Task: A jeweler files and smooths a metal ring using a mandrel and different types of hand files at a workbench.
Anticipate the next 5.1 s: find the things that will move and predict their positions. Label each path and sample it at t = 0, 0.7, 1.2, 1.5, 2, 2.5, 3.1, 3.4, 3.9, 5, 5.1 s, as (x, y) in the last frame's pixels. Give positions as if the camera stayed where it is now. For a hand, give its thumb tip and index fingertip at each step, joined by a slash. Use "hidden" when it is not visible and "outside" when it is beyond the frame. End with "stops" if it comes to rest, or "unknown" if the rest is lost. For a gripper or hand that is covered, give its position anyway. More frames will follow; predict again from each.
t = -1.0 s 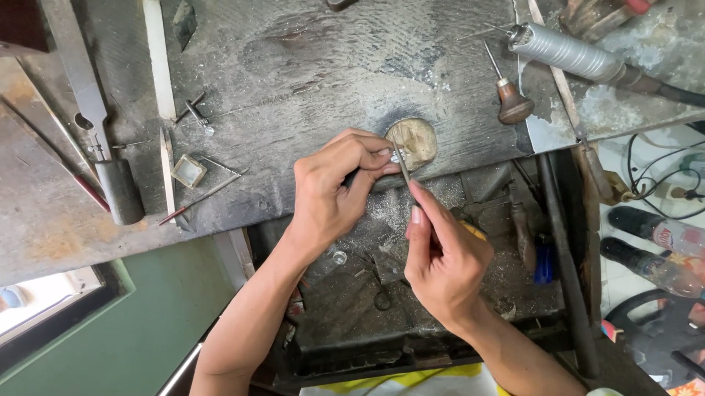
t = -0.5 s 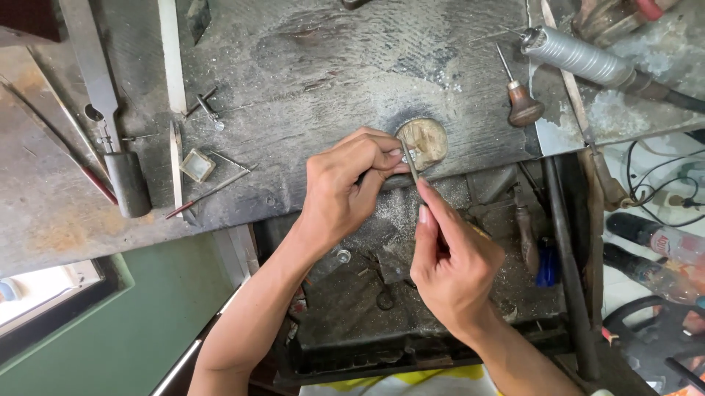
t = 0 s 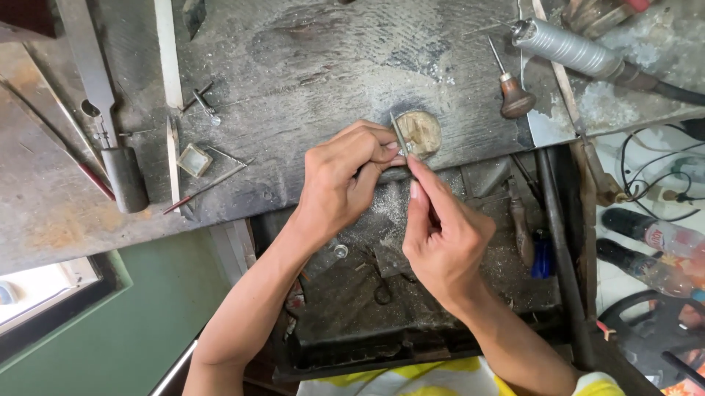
small steel hand file: (403, 144) (409, 162) (406, 154) (402, 148) (404, 155) (417, 157) (414, 159) (412, 163) (414, 160) (408, 146) (408, 146)
right hand: (417, 186)/(417, 162) (422, 201)/(416, 178) (419, 190)/(415, 170) (417, 185)/(413, 165) (415, 192)/(409, 175) (432, 198)/(427, 173) (428, 197)/(420, 173) (428, 202)/(420, 176) (430, 201)/(421, 179) (424, 186)/(413, 168) (425, 187)/(413, 166)

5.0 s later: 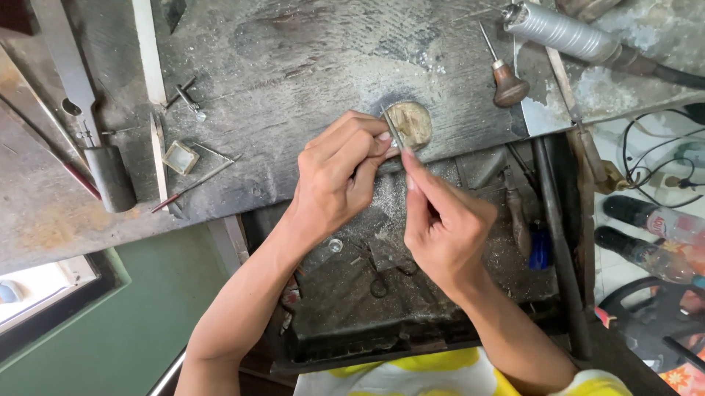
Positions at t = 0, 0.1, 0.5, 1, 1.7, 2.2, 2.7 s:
silver metal ring: (394, 142) (395, 141) (394, 143) (396, 139) (393, 141) (394, 139) (360, 152)
small steel hand file: (397, 136) (397, 137) (401, 148) (415, 141) (402, 148) (427, 144) (437, 110)
left hand: (389, 138)/(382, 157) (390, 138)/(383, 157) (388, 139)/(383, 158) (392, 138)/(383, 156) (391, 139)/(382, 156) (394, 144)/(383, 146) (360, 165)/(351, 152)
right hand: (415, 177)/(402, 159) (415, 178)/(403, 157) (414, 187)/(404, 165) (429, 183)/(425, 154) (418, 188)/(409, 160) (436, 182)/(436, 152) (472, 131)/(460, 121)

